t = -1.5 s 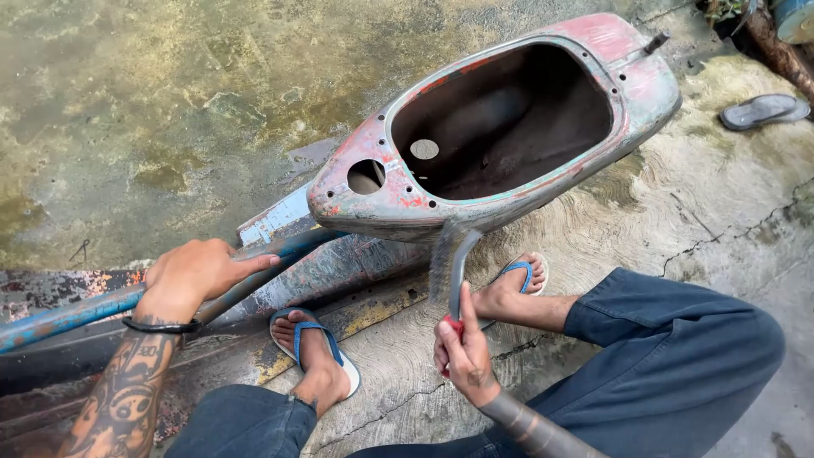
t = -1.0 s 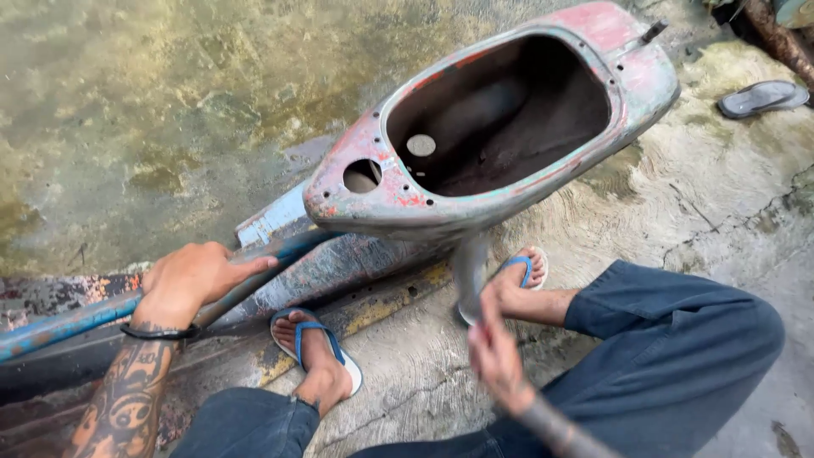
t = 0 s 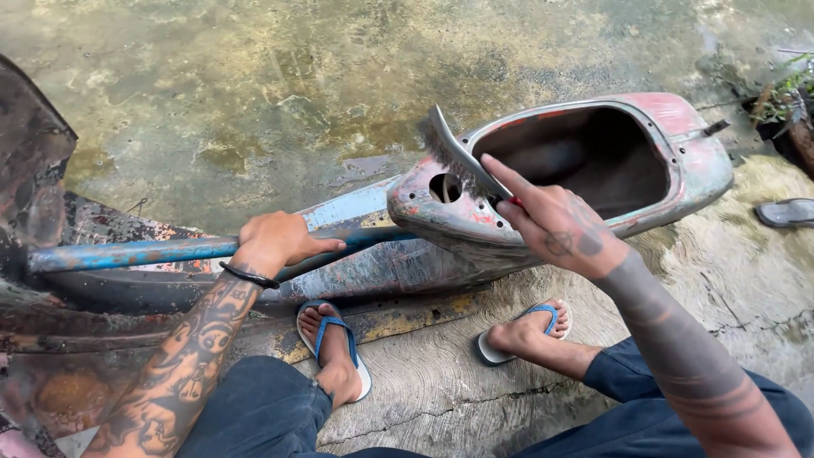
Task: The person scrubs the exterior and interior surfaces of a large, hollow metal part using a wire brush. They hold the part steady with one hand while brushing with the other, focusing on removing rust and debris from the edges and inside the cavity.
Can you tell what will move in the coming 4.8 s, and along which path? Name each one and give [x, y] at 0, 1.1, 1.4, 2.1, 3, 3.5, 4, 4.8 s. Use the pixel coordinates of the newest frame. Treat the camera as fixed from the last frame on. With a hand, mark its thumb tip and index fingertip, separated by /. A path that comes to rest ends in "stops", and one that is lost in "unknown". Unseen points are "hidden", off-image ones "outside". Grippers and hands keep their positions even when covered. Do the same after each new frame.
wire brush with red handle: [473, 170] [459, 185] [475, 200] [470, 195] [534, 233] [535, 101] [448, 132] [491, 176]
right hand: [506, 208]/[486, 158] [489, 224]/[468, 185] [513, 239]/[489, 199] [504, 237]/[480, 194] [581, 277]/[543, 231] [563, 144]/[548, 87] [477, 167]/[456, 124] [532, 208]/[502, 172]

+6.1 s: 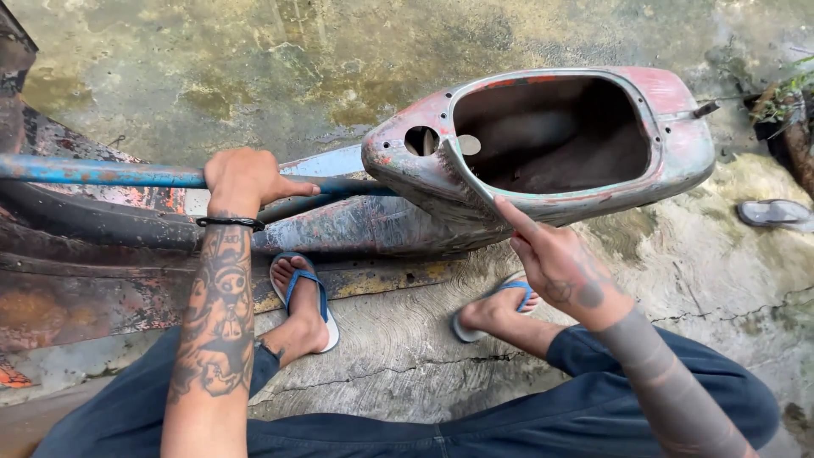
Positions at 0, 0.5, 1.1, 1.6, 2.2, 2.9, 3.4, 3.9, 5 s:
wire brush with red handle: [483, 193] [477, 177] [583, 268] [527, 240] [464, 142] [480, 187] [482, 215] [486, 194] [435, 126]
right hand: [517, 246]/[501, 204] [510, 224]/[491, 179] [593, 309]/[594, 266] [534, 299]/[536, 244] [476, 198]/[475, 158] [496, 240]/[485, 195] [509, 277]/[499, 232] [512, 248]/[496, 209] [468, 179]/[450, 141]

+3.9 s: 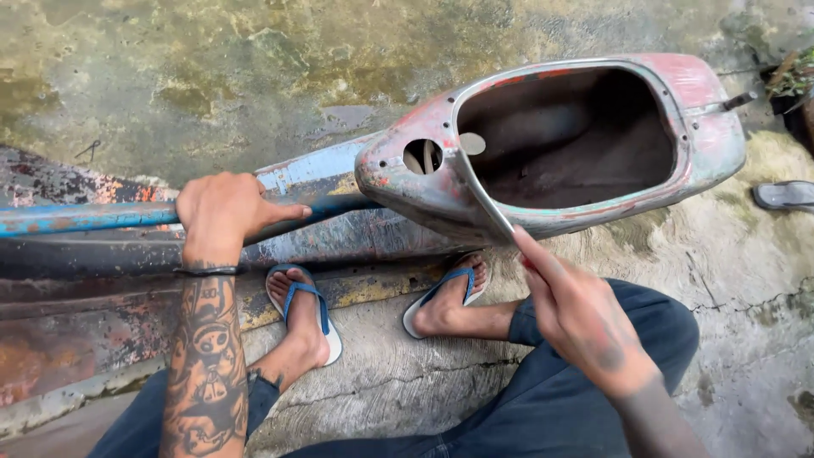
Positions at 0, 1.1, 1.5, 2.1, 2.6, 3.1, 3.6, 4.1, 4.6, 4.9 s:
wire brush with red handle: [497, 214] [437, 138] [480, 198] [432, 149] [440, 154] [435, 156] [449, 170] [469, 179] [483, 190] [430, 169]
left hand: [312, 206]/[253, 224] [312, 210]/[256, 218] [312, 210]/[256, 218] [313, 210]/[256, 215] [316, 209]/[249, 221] [314, 208]/[247, 226] [315, 212]/[253, 222] [316, 214]/[257, 205] [314, 206]/[256, 222] [314, 207]/[245, 224]
right hand: [529, 274]/[509, 230] [476, 196]/[454, 155] [526, 250]/[497, 205] [486, 201]/[454, 157] [493, 203]/[468, 165] [489, 205]/[462, 167] [507, 219]/[471, 178] [525, 225]/[489, 184] [547, 233]/[506, 196] [485, 212]/[461, 177]

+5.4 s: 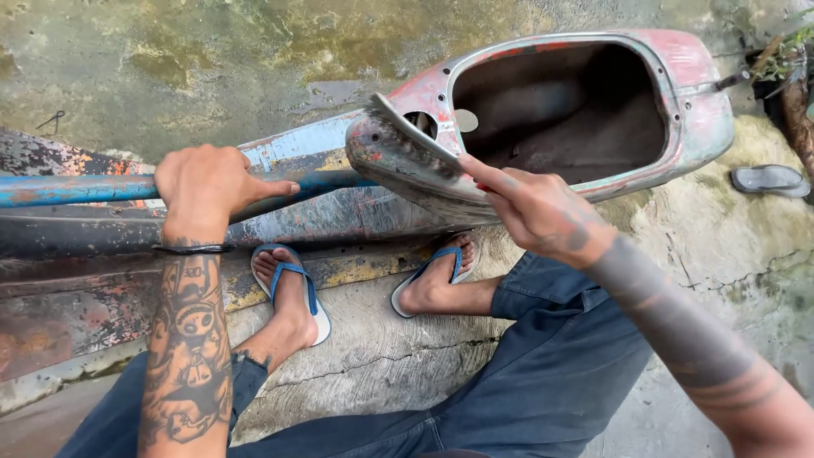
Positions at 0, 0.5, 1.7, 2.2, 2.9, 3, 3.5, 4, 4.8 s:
wire brush with red handle: [435, 149] [450, 150] [531, 310] [547, 321] [502, 310] [495, 312] [450, 323] [472, 306] [566, 250]
left hand: [306, 184]/[232, 205] [304, 191]/[238, 200] [472, 254]/[471, 217] [457, 245]/[457, 224] [430, 247]/[425, 249] [438, 247]/[434, 249] [458, 299]/[456, 295] [473, 297]/[469, 288] [378, 116]/[368, 90]
right hand: [490, 197]/[464, 158] [506, 197]/[472, 160] [586, 360]/[575, 323] [635, 346]/[599, 332] [551, 327]/[544, 315] [540, 335]/[523, 318] [464, 354]/[455, 338] [459, 297]/[456, 292] [581, 254]/[578, 256]

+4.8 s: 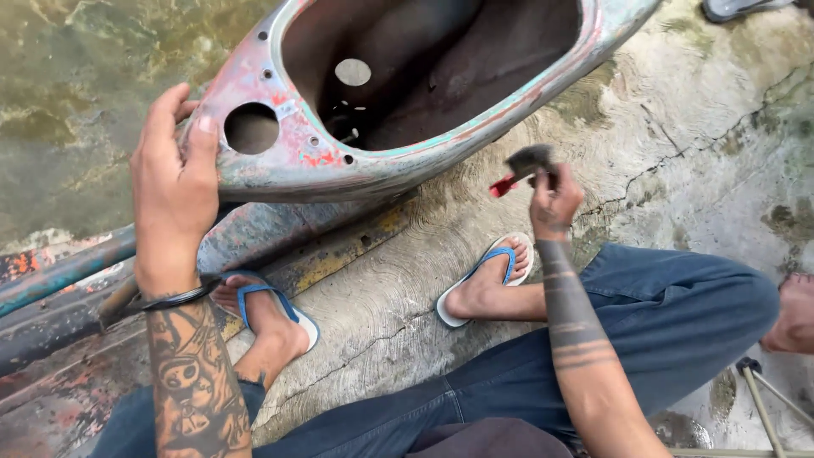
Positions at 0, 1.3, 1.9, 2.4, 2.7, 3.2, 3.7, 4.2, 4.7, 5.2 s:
wire brush with red handle: [525, 168] [542, 166] [427, 132] [404, 159] [371, 160] [383, 165] [397, 167] [385, 159] [313, 146] [252, 127]
left hand: [203, 119]/[189, 87] [485, 285]/[487, 297] outside outside outside outside outside outside outside outside
right hand: [542, 167]/[540, 170] [500, 241]/[502, 191] [475, 153]/[472, 134] [464, 199]/[436, 162] [433, 210]/[394, 161] [467, 218]/[415, 168] [480, 212]/[426, 169] [452, 211]/[412, 165] [390, 204]/[345, 160] [332, 179]/[275, 138]

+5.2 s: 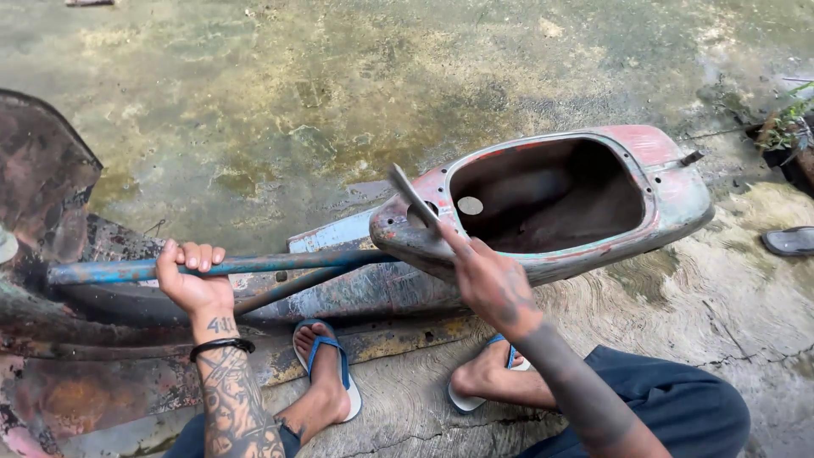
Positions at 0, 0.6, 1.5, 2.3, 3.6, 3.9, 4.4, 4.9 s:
wire brush with red handle: [427, 215] [434, 200] [491, 264] [423, 210] [469, 241] [440, 204] [463, 214] [477, 221]
right hand: [460, 259]/[438, 224] [466, 251]/[450, 213] [525, 311]/[508, 273] [458, 249]/[439, 219] [508, 285]/[488, 249] [477, 246]/[458, 213] [496, 253]/[476, 218] [510, 262]/[490, 227]

